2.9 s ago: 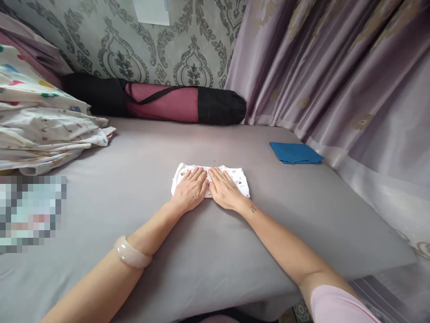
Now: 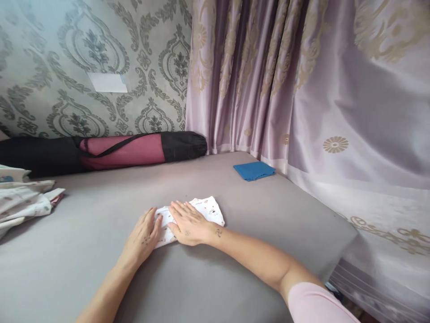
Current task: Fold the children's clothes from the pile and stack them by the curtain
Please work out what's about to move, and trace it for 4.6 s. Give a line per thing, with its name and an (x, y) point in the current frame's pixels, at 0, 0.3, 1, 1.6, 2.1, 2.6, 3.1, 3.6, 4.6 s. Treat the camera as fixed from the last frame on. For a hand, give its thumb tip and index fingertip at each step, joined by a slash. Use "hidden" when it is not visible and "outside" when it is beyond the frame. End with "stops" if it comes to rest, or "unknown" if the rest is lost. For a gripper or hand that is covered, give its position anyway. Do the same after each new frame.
folded white garment with small prints: (185, 220) (185, 220) (185, 220) (185, 220) (184, 221) (185, 220) (180, 211) (179, 198) (181, 225)
left hand: (160, 219)/(158, 211) (156, 217)/(157, 210) (143, 210)/(150, 214) (150, 215)/(147, 210) (155, 215)/(152, 211) (160, 214)/(153, 217) (147, 209)/(149, 202) (146, 208)/(148, 206) (176, 219)/(172, 207)
right hand: (170, 224)/(170, 208) (165, 230)/(166, 212) (142, 235)/(144, 213) (174, 213)/(170, 205) (208, 199)/(207, 199) (207, 202)/(209, 203) (208, 192)/(209, 192) (212, 195)/(209, 194) (188, 213)/(189, 200)

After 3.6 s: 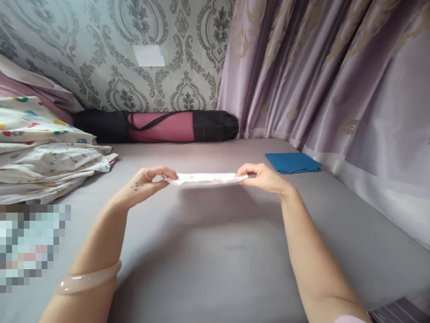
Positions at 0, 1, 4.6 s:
folded white garment with small prints: (206, 179) (204, 204) (207, 199)
left hand: (175, 183)/(177, 181) (201, 198)/(198, 186) (197, 184)/(184, 187)
right hand: (240, 182)/(237, 180) (212, 194)/(214, 182) (237, 199)/(240, 193)

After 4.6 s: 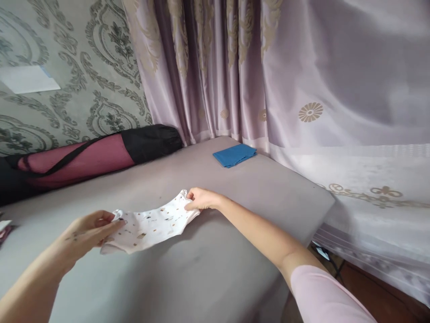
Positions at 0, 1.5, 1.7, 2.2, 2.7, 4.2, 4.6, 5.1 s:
folded white garment with small prints: (151, 226) (235, 152) (235, 153) (230, 154) stops
left hand: (128, 217)/(118, 225) (223, 160)/(222, 156) (222, 161)/(222, 157) (222, 160)/(223, 157) (222, 160)/(223, 159) (150, 214)/(153, 208) (122, 242)/(125, 231) (116, 248)/(123, 237)
right hand: (186, 211)/(188, 203) (254, 147)/(248, 144) (253, 152)/(249, 148) (236, 147)/(238, 146) (235, 146)/(241, 146) (219, 153)/(222, 151) (208, 165)/(206, 161) (164, 220)/(161, 216)

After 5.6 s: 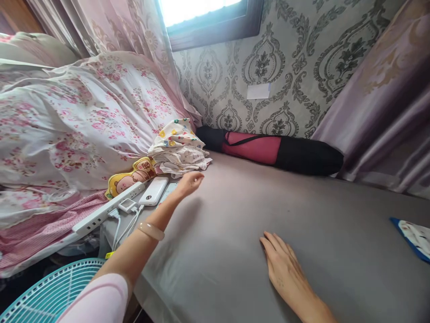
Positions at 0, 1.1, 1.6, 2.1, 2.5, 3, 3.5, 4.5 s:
child's shirt with colorful letter print: (176, 136) hidden (256, 168) (271, 193) (280, 212) (268, 202) (295, 236) (303, 248)
right hand: (274, 257)/(259, 240) (276, 256)/(259, 239) (274, 254)/(258, 240) (298, 228)/(305, 227) (305, 230)/(305, 223) (308, 227)/(299, 229) (370, 235)/(370, 241) (332, 220)/(317, 210)

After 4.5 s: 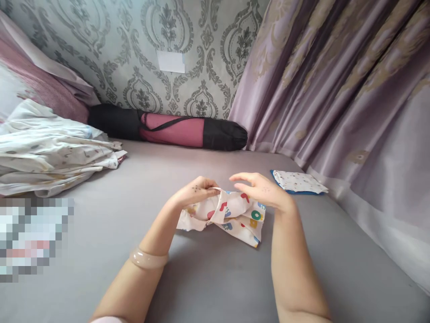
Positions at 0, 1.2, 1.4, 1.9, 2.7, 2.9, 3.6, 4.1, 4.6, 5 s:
child's shirt with colorful letter print: (225, 214) (233, 202) (234, 204) (258, 167) (236, 168) (233, 168) hidden (204, 250) (202, 239) (202, 224)
left hand: (220, 192)/(219, 197) (209, 187)/(205, 188) (205, 187)/(195, 189) (147, 29)/(160, 36) (183, 99)/(188, 103) (174, 90)/(182, 94) unknown
right hand: (238, 186)/(229, 181) (251, 175)/(247, 173) (250, 182)/(248, 185) (368, 88)/(336, 86) (288, 114)/(281, 119) (297, 108)/(285, 112) unknown

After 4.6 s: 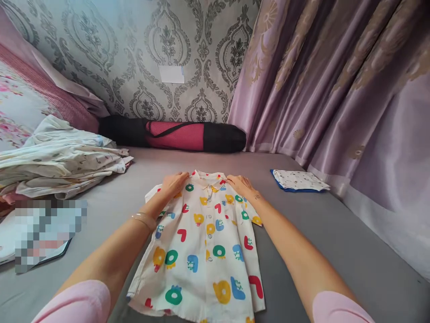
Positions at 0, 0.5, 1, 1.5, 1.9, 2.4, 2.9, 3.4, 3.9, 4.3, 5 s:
child's shirt with colorful letter print: (205, 238) (205, 223) (204, 225) (204, 223) (202, 224) (200, 218) (204, 219) (203, 218) (202, 221) stops
left hand: (185, 179)/(188, 179) (189, 171)/(189, 172) (166, 178)/(163, 181) unknown
right hand: (227, 181)/(227, 183) (224, 172)/(224, 174) (249, 181)/(252, 186) (253, 178)/(253, 178) (252, 180)/(252, 180) (257, 207)/(259, 209) (247, 248)/(255, 259) (247, 243)/(256, 248) (258, 251)/(258, 250) (265, 242)/(268, 251) (259, 190)/(256, 187)

